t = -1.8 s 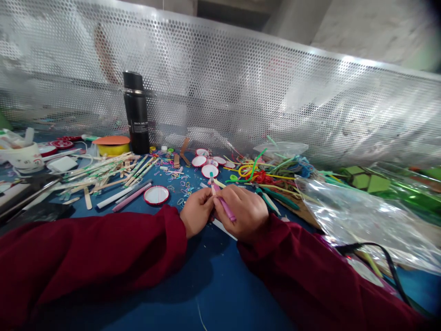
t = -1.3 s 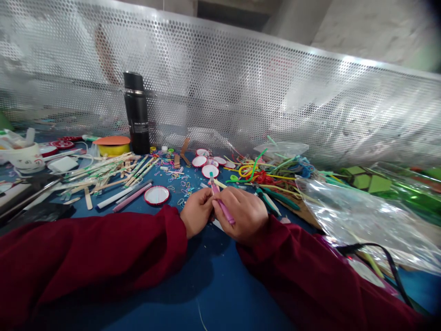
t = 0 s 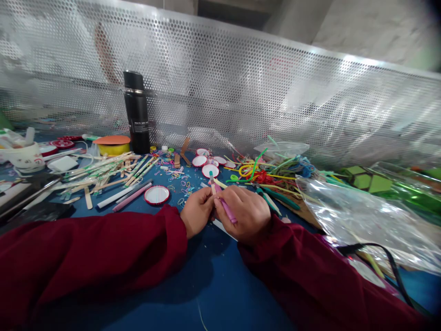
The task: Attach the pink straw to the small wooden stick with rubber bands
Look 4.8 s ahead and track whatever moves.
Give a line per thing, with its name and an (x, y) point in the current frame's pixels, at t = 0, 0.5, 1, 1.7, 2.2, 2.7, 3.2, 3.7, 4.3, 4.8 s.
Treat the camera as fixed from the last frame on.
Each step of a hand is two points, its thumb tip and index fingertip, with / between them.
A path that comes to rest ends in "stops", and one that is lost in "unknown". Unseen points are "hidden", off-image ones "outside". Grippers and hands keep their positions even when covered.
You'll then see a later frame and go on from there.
small wooden stick with rubber bands: (213, 185) (213, 185) (213, 185) (211, 185) (213, 185) (212, 185) (212, 185) (212, 185) (211, 187) (207, 204)
left hand: (224, 195)/(220, 203) (225, 195)/(218, 203) (224, 195)/(218, 204) (224, 195)/(221, 202) (224, 195)/(220, 202) (224, 194)/(219, 203) (224, 196)/(218, 203) (224, 195)/(219, 203) (223, 195)/(218, 202) (216, 207)/(211, 214)

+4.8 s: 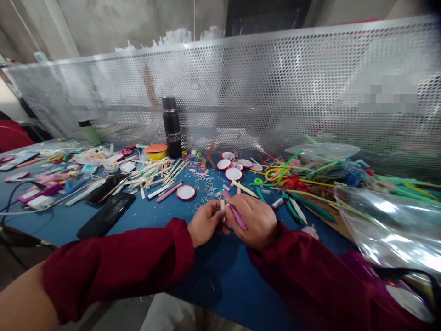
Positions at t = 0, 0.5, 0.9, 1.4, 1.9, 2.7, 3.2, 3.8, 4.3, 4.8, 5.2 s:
pink pen-like straw: (235, 211) (228, 216) (229, 213) (231, 210) (232, 209) (231, 210) stops
small wooden stick with rubber bands: (223, 204) (206, 195) (211, 203) stops
black smartphone: (107, 215) (107, 215) (107, 215) (112, 210) (113, 208) (125, 207) (125, 206) (121, 214) (122, 211) (127, 205) (126, 205)
left hand: (230, 207)/(227, 212) (213, 205)/(207, 210) (219, 211)/(210, 216) (131, 209)/(122, 197) (123, 210)/(110, 202) (133, 210)/(123, 198) (134, 209)/(121, 196) (113, 231)/(107, 203) (123, 221)/(111, 199) (129, 213)/(120, 196) (130, 213)/(117, 195)
right hand: (228, 208)/(228, 206) (219, 219)/(214, 214) (215, 219)/(216, 211) (216, 216)/(220, 207) (217, 214)/(219, 206) stops

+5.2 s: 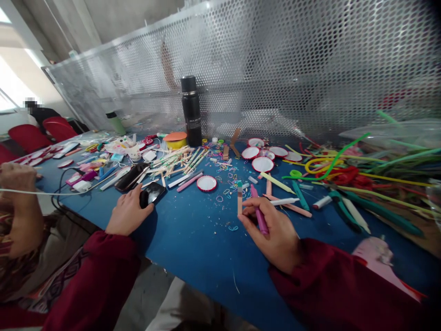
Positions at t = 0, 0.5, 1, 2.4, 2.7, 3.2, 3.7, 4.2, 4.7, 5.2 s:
black smartphone: (148, 196) (144, 202) (142, 206) (142, 205) (147, 198) stops
left hand: (152, 202)/(141, 184) (141, 214)/(131, 191) (136, 225)/(126, 192) (139, 228)/(126, 193) (137, 225)/(122, 191) (142, 221)/(123, 187) (152, 214)/(132, 182) (225, 223)/(228, 197) (243, 207)/(250, 209) (241, 206)/(245, 210)

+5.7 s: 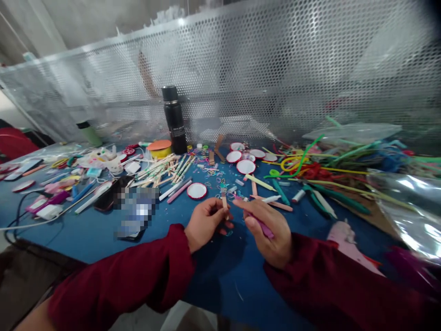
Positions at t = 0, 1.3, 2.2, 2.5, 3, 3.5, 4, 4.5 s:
pink pen-like straw: (256, 219) (246, 221) stops

